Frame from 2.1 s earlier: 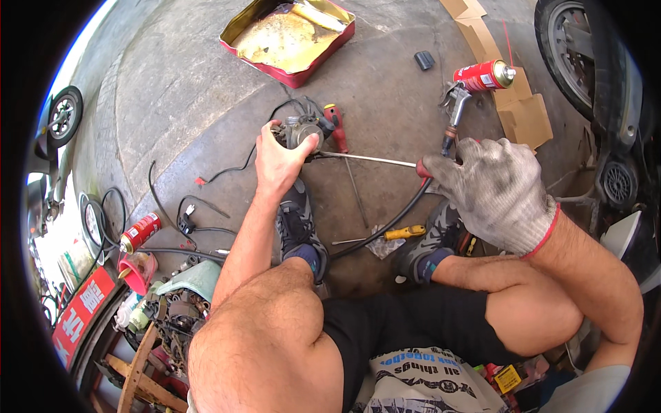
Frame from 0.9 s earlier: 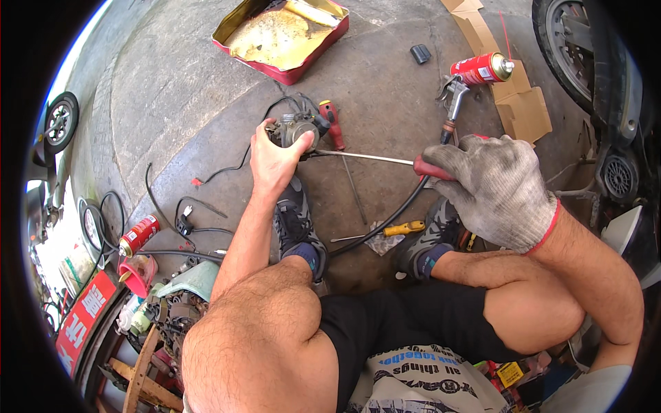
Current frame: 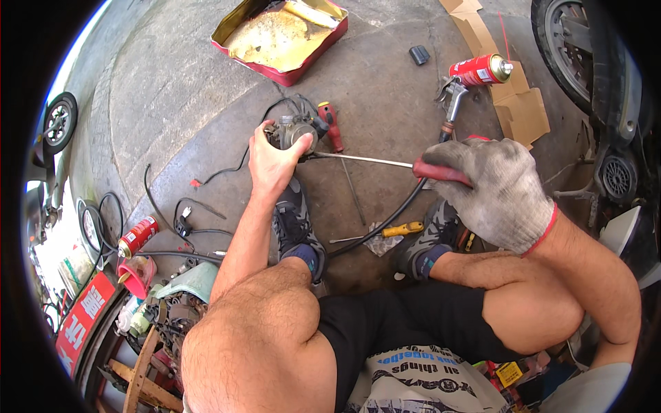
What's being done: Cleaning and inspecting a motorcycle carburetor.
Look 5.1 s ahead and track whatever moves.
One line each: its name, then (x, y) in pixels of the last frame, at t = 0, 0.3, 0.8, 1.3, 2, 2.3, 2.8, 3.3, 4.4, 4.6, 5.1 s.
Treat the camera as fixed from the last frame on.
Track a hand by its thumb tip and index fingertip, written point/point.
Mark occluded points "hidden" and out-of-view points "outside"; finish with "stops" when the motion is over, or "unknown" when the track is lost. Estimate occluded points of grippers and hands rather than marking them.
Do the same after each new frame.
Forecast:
metal carburetor with black cable: (296, 132) (299, 136) (303, 137) (301, 138) (300, 137) (303, 138) (305, 135) (304, 133) (303, 133) (303, 132) (279, 146)
long screwdriver with dark red handle: (406, 165) (395, 159) (366, 122) (360, 131) (352, 126) (361, 131) (370, 134) (380, 129) (387, 127) (391, 129) (404, 118)
left hand: (307, 138)/(267, 121) (310, 143)/(272, 125) (316, 144)/(274, 127) (316, 146)/(274, 128) (316, 145)/(273, 129) (319, 147)/(275, 128) (323, 146)/(279, 127) (322, 143)/(278, 126) (321, 141)/(276, 126) (320, 142)/(275, 126) (284, 150)/(266, 137)
right hand: (442, 183)/(433, 161) (446, 180)/(440, 157) (471, 164)/(448, 115) (464, 166)/(438, 123) (466, 159)/(440, 114) (467, 165)/(446, 122) (465, 164)/(448, 118) (464, 151)/(428, 132) (451, 155)/(434, 125) (450, 157)/(438, 124) (453, 151)/(448, 127)

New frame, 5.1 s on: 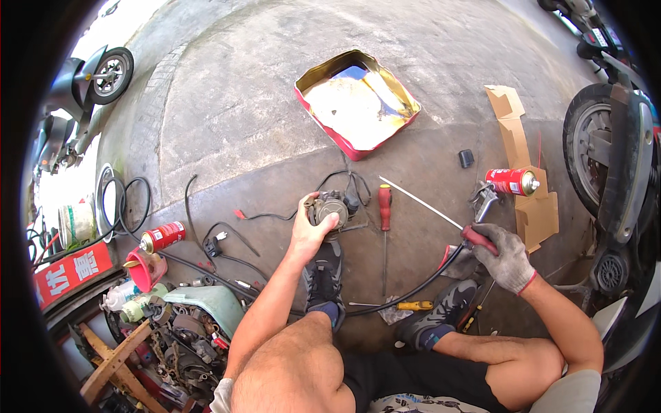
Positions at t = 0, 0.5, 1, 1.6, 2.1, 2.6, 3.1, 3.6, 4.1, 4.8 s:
metal carburetor with black cable: (330, 209) (322, 208) (316, 207) (312, 208) (304, 212) (299, 215) stops
long screwdriver with dark red handle: (450, 221) (425, 225) (390, 238) stops
left hand: (337, 215)/(319, 195) (320, 213)/(307, 195) (307, 209)/(304, 197) (302, 208)/(302, 200) (289, 212)/(287, 202) (230, 204)/(257, 190) (216, 206)/(231, 192) (520, 205)/(518, 200) (530, 337)/(518, 285) (438, 232)/(424, 188)
right hand: (477, 250)/(478, 229) (442, 258)/(446, 247) (448, 250)/(449, 238) (485, 218)/(492, 211) (485, 223)/(490, 216) (476, 227)/(478, 221) (479, 233)/(479, 228) (521, 148)/(514, 125) (519, 195)/(511, 187) (461, 257)/(475, 247)

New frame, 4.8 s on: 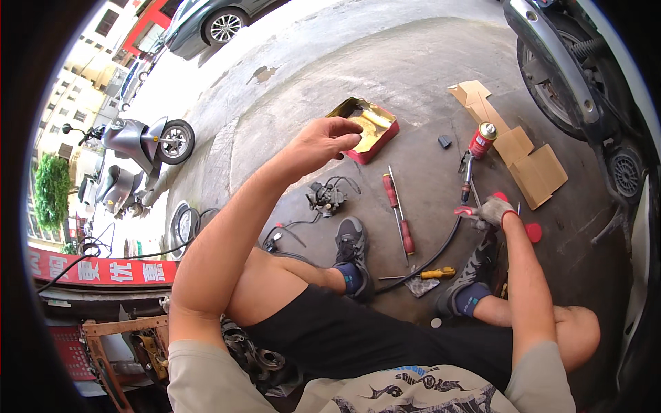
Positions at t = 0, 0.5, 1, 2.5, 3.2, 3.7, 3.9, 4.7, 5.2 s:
left hand: (359, 138)/(361, 132) (373, 144)/(374, 153) (391, 163)/(399, 158) (406, 130)/(412, 133) (405, 102)/(424, 93) (416, 133)/(416, 124) (408, 101)/(403, 127) (309, 133)/(302, 134) (322, 187)/(309, 188)
right hand: (470, 223)/(485, 216) (391, 192)/(393, 180) (384, 171)/(391, 175) (384, 155)/(386, 157) (334, 190)/(334, 177) (341, 201)/(335, 194) (349, 201)/(341, 190) (378, 160)/(372, 162) (366, 210)/(364, 209)

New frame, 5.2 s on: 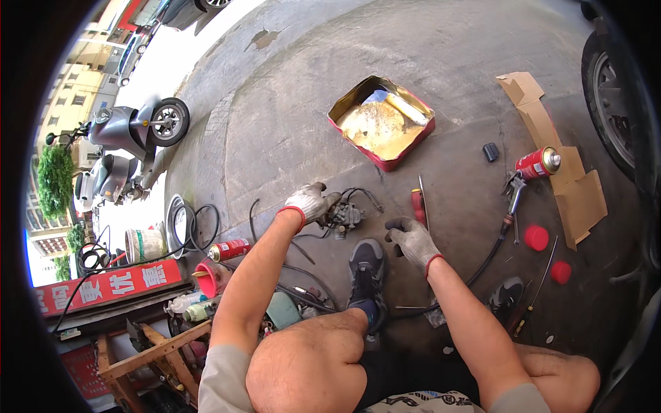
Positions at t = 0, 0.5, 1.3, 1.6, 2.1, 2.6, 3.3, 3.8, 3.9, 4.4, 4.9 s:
metal carburetor with black cable: (342, 215) (333, 224) (336, 221) (337, 218) (345, 197) (348, 212) (351, 210) (338, 207) (337, 207) (341, 205) (310, 211)
left hand: (337, 197)/(320, 192) (327, 228)/(317, 218) (315, 237)/(315, 203) (317, 222)/(333, 203) (262, 232)/(262, 222) (291, 224)/(288, 223) (302, 218)/(299, 204) (362, 235)/(338, 216) (363, 231)/(340, 212) (354, 223)/(331, 214) (313, 230)/(293, 221)
right hand: (391, 232)/(387, 227) (348, 226)/(345, 221) (340, 242)/(343, 209) (344, 242)/(343, 206) (365, 201)/(366, 182) (365, 194)/(345, 201) (367, 198)/(345, 207) (360, 205)/(340, 200) (359, 206)/(338, 205) (363, 214)/(350, 214) (391, 197)/(390, 196)

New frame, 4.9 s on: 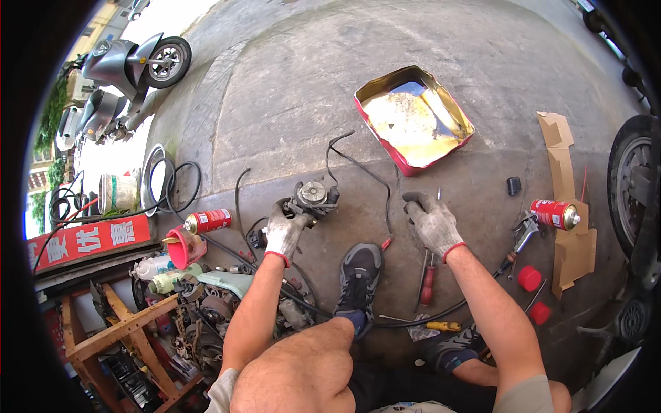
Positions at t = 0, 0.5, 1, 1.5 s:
metal carburetor with black cable: (313, 199) (302, 204) (272, 157) (306, 164)
left hand: (310, 218)/(288, 202) (301, 214)/(293, 208) (272, 173)/(267, 165) (304, 183)/(280, 165)
right hand: (407, 205)/(404, 202) (379, 195)/(384, 182) (329, 277)/(328, 268) (540, 219)/(536, 203)

